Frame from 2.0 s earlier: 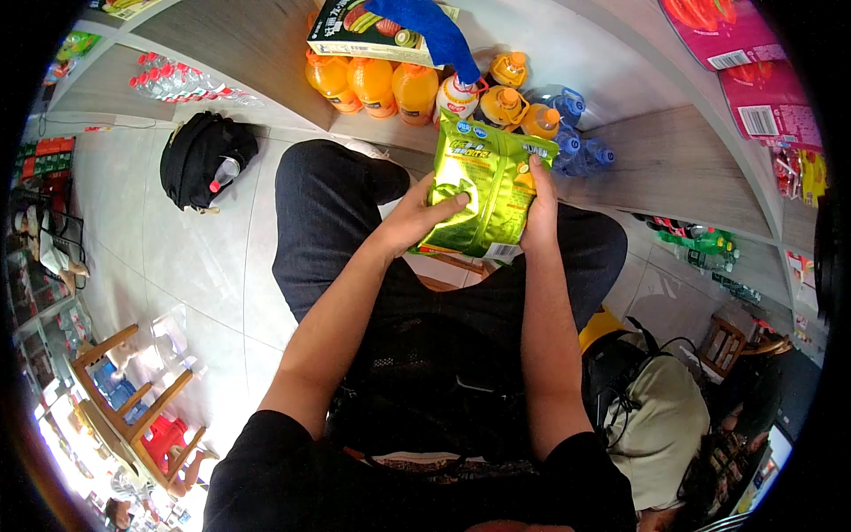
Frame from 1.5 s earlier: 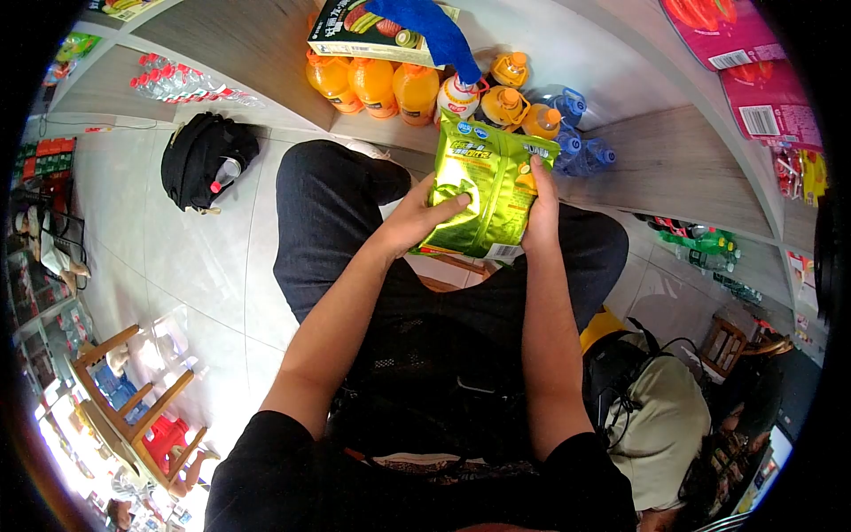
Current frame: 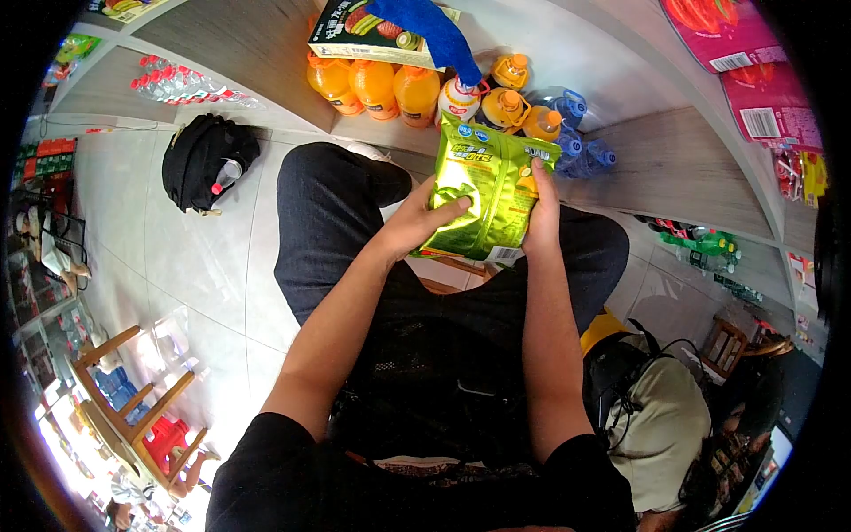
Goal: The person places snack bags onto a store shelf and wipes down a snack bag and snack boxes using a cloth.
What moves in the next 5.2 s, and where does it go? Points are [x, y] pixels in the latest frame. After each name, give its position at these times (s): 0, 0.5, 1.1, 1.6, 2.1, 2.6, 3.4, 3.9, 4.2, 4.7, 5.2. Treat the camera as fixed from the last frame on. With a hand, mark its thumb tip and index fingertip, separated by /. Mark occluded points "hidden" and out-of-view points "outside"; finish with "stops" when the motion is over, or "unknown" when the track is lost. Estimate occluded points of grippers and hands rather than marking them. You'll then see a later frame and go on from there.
left hand: [469, 200]/[465, 182] [470, 201]/[465, 181] [469, 201]/[465, 182] [469, 200]/[466, 184] [460, 187]/[465, 181] [454, 183]/[463, 181] [446, 192]/[461, 177] [449, 192]/[463, 177] [464, 198]/[463, 180] stops

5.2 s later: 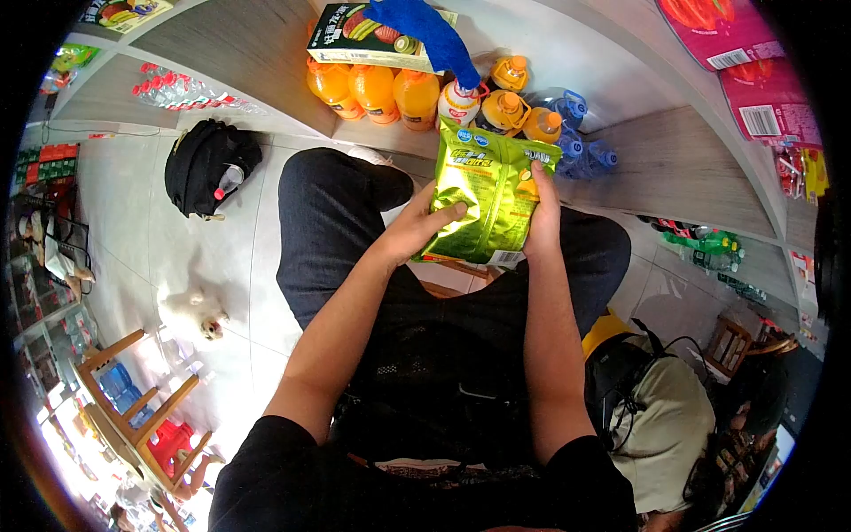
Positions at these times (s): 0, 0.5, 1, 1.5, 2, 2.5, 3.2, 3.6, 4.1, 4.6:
green chip bag: [488, 196] [487, 195] [488, 195] [473, 175] [509, 190] [500, 183] [483, 165] [474, 183] [475, 225] [507, 263]
left hand: [466, 207]/[464, 185] [466, 207]/[464, 184] [466, 205]/[464, 182] [462, 200]/[453, 168] [464, 219]/[471, 178] [466, 209]/[469, 188] [465, 206]/[453, 171] [459, 210]/[448, 176] [468, 254]/[459, 216] [495, 278]/[491, 232]
right hand: [536, 164]/[519, 157] [536, 164]/[518, 159] [544, 164]/[523, 156] [513, 191]/[530, 165] [512, 193]/[510, 171] [552, 171]/[516, 156] [516, 174]/[508, 161] [506, 193]/[506, 171] [494, 212]/[505, 179] [501, 291]/[520, 243]

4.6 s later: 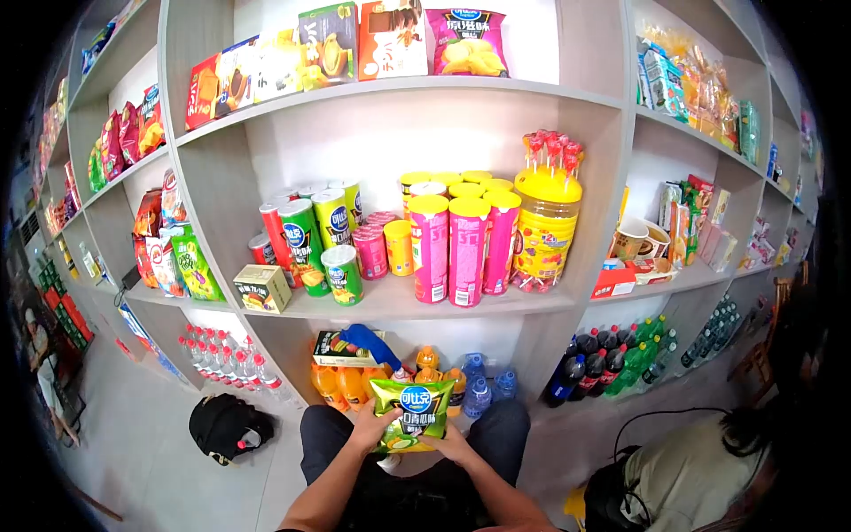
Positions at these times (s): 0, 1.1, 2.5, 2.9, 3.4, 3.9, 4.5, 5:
green chip bag: [411, 414] [507, 22] [475, 42] [475, 42] [475, 42] hidden hidden hidden
green and cream snack box: [346, 348] [346, 348] [346, 348] [346, 348] [346, 348] [346, 348] [345, 349] [366, 355]
blue cloth: [372, 343] [372, 343] [372, 343] [372, 343] [372, 343] [372, 343] [365, 340] [388, 354]
left hand: [400, 411]/[396, 398] [469, 33]/[453, 7] [469, 108]/[470, 92] [394, 412]/[395, 416] [416, 467]/[412, 463] [357, 373]/[362, 377] [347, 350]/[351, 355] [366, 368]/[364, 362]
right hand: [419, 434]/[423, 413] [514, 32]/[543, 28] [534, 46]/[544, 54] [446, 407]/[451, 403] [431, 449]/[437, 446] [380, 360]/[381, 353] [372, 351]/[369, 340] [382, 374]/[384, 357]

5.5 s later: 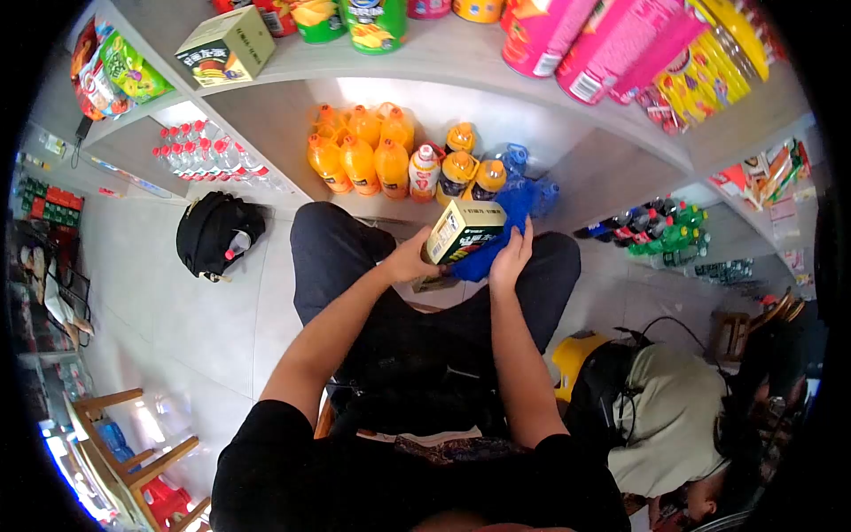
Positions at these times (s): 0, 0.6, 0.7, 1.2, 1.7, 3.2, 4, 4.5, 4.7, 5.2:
green and cream snack box: [464, 233] [451, 238] [455, 233] [454, 227] [456, 226] [431, 213] [446, 237] [426, 212] [423, 210] [434, 241]
blue cloth: [499, 233] [471, 223] [480, 226] [486, 209] [488, 211] [443, 268] [469, 263] [451, 256] [447, 215] [461, 187]
left hand: [440, 268]/[441, 234] [437, 270]/[441, 237] [443, 266]/[444, 236] [435, 255]/[437, 224] [440, 255]/[441, 224] [415, 207]/[422, 194] [430, 223]/[438, 212] [407, 197]/[416, 203] [411, 199]/[416, 202] [434, 222]/[436, 218]
right hand: [512, 228]/[519, 211] [491, 223]/[489, 205] [501, 220]/[499, 206] [502, 219]/[501, 199] [505, 215]/[502, 198] [469, 226]/[465, 217] [498, 217]/[475, 205] [444, 245]/[459, 225] [428, 254]/[448, 224] [444, 199]/[464, 173]

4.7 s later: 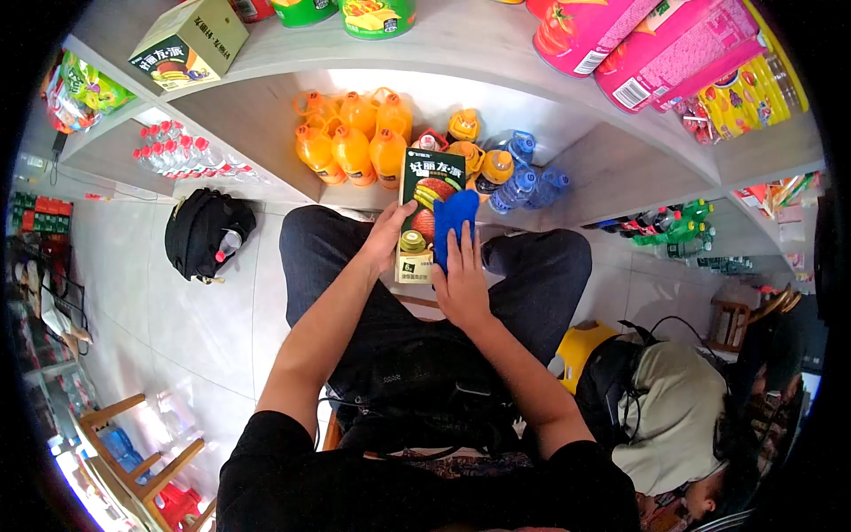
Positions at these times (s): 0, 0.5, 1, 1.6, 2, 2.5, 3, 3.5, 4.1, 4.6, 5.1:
green and cream snack box: [428, 213] [441, 247] [453, 246] [454, 238] [442, 224] [432, 226] [424, 224] [400, 190] [396, 198] [391, 193] [410, 188]
blue cloth: [455, 219] [470, 187] [435, 211] [451, 277] [449, 279] [447, 213] [423, 186] [402, 228] [455, 221] [416, 272] [419, 277]
left hand: [415, 203]/[420, 205] [442, 229]/[442, 221] [403, 203]/[443, 213] [425, 211]/[453, 232] [422, 206]/[447, 217] [413, 201]/[438, 209] [402, 197]/[431, 203] [371, 183]/[410, 183] [367, 191]/[396, 182] [361, 191]/[386, 180] [368, 187]/[400, 179]
right hand: [436, 266]/[458, 232] [453, 204]/[474, 173] [419, 250]/[428, 216] [414, 308]/[403, 281] [418, 313]/[400, 294] [451, 250]/[451, 220] [418, 234]/[422, 201] [418, 270]/[412, 241] [465, 218]/[475, 202] [426, 232]/[427, 228] [446, 222]/[430, 225]

